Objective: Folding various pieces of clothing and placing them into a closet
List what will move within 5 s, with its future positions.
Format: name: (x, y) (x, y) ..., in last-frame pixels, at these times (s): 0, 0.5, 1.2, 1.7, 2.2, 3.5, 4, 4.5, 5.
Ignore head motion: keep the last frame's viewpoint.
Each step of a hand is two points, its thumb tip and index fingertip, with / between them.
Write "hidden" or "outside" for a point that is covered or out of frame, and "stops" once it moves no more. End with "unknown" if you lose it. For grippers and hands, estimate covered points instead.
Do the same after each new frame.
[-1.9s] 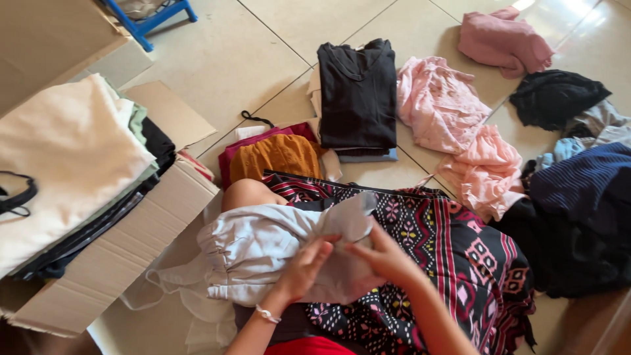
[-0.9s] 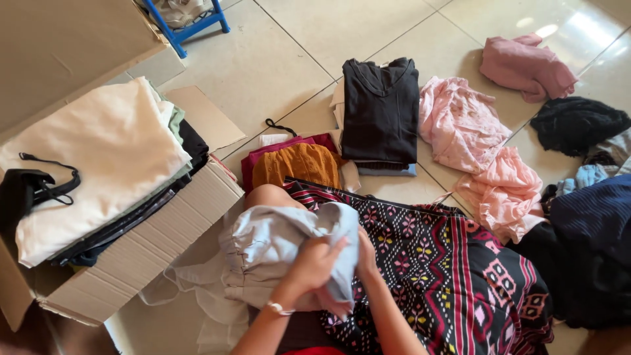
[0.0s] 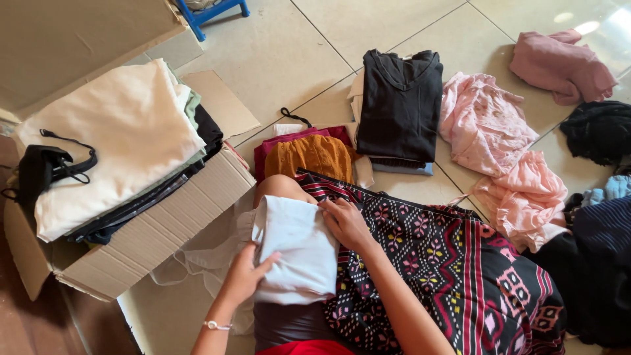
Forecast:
light grey elastic-waist shorts: (294, 249) (297, 248) (298, 242) (283, 252) (351, 208) (402, 112) stops
pink floral dress: (485, 123) (485, 123) (485, 123) (485, 123) (485, 123) (490, 138) (476, 253) (487, 291) (397, 209)
left hand: (278, 255)/(275, 242) (280, 265)/(283, 257) (268, 240)/(276, 238) (251, 247)/(253, 243) (319, 183)/(336, 191) (420, 156)/(420, 153) (422, 230)/(428, 226) (419, 264)/(430, 267) (334, 193)/(348, 189)
right hand: (325, 212)/(319, 206) (310, 219)/(315, 212) (267, 289)/(264, 266) (316, 237)/(316, 231) (395, 190)/(382, 194) (478, 168)/(476, 162) (517, 336)/(483, 318) (535, 330)/(530, 277) (495, 261)/(497, 242)

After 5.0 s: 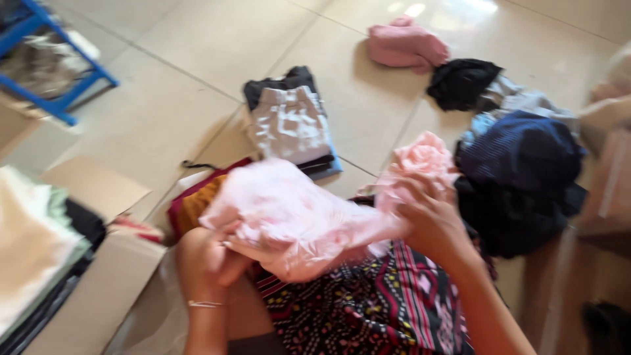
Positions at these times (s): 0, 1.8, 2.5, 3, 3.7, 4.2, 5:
pink floral dress: (291, 219) (217, 279) (244, 284) (261, 269) (279, 254) (302, 261) (337, 160)
left hand: (241, 225)/(256, 215) (120, 293)/(33, 295) (176, 324)/(167, 292) unknown
right hand: (391, 227)/(385, 211) (264, 338)/outside (325, 224)/(330, 206) (379, 187)/(391, 195) (339, 224)/(339, 223) (464, 203)/(453, 200) (502, 72)/(498, 68)

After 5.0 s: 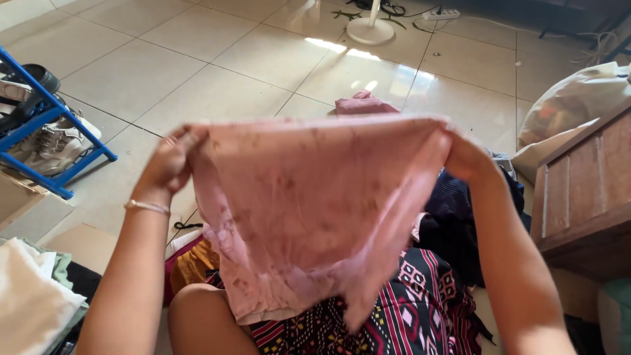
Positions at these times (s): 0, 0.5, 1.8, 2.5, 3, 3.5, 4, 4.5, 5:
pink floral dress: (315, 207) (317, 152) (278, 223) (286, 217) (286, 200) (294, 192) (275, 196) (282, 217) (278, 211)
left hand: (199, 128)/(204, 129) (186, 105)/(187, 108) (258, 299)/(266, 291) (217, 276)/(222, 292) (263, 228)/(258, 224) (226, 199)/(226, 203) (202, 185)/(178, 177) (262, 260)/(264, 265) (305, 270)/(293, 238)
right hand: (430, 131)/(428, 128) (477, 102)/(476, 108) (359, 262)/(348, 236) (394, 236)/(392, 237) (357, 175)/(365, 176) (376, 152)/(373, 156) (309, 192)/(322, 161) (299, 282)/(297, 284) (303, 254)/(305, 249)

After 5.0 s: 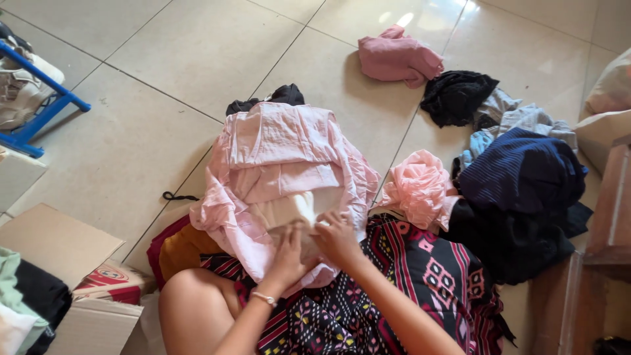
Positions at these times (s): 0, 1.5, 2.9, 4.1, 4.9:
pink floral dress: (286, 187) (294, 212) (309, 246) (299, 230) (307, 258)
left hand: (316, 261)/(304, 223) (117, 301)/(111, 283) outside (136, 269)/(138, 257) outside
right hand: (314, 237)/(316, 231) (466, 216)/(468, 203) (509, 307)/(513, 306) (436, 209)/(441, 203) (524, 274)/(527, 277)

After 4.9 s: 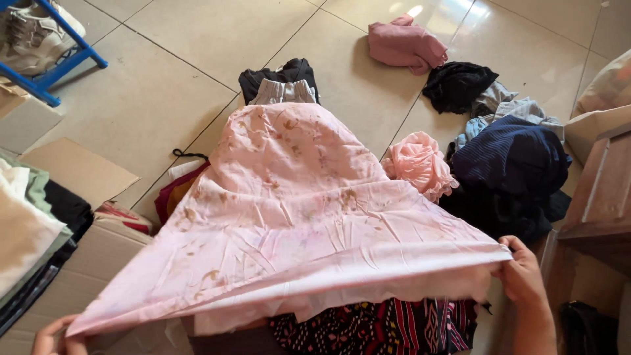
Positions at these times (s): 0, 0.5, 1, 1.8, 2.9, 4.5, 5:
pink floral dress: (301, 217) (302, 216) (306, 229) (308, 235) (306, 257) (320, 287) (316, 275)
left hand: (81, 323)/(91, 315) (107, 341)/(107, 326) (142, 341)/(122, 324) outside/(145, 345) outside (148, 343)/(139, 348) (264, 223)/(264, 226)
right hand: (498, 245)/(500, 248) (488, 272)/(495, 276) (505, 299)/(510, 303) (525, 298)/(526, 294) (540, 315)/(541, 303) (502, 335)/(511, 326) (362, 213)/(371, 220)

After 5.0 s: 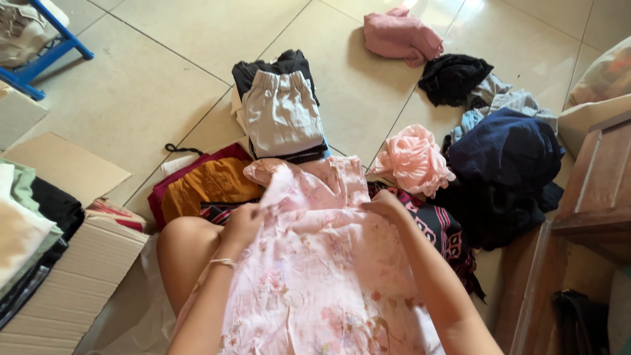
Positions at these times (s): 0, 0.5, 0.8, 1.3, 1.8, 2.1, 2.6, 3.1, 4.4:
pink floral dress: (315, 266) (317, 237) (313, 228) (318, 242) (317, 235) (310, 227) (319, 223) (349, 110) hidden
left hand: (265, 215)/(264, 218) (242, 152)/(250, 161) (239, 146)/(230, 164) (243, 209)/(241, 204) (223, 185)/(225, 182) (221, 156)/(228, 165) (225, 137)/(229, 136) outside unknown
right hand: (360, 205)/(370, 212) (384, 126)/(381, 127) (398, 138)/(394, 122) (385, 196)/(386, 193) (399, 165)/(398, 165) (431, 145)/(425, 132) (445, 143)/(434, 131) (537, 26)/outside unknown

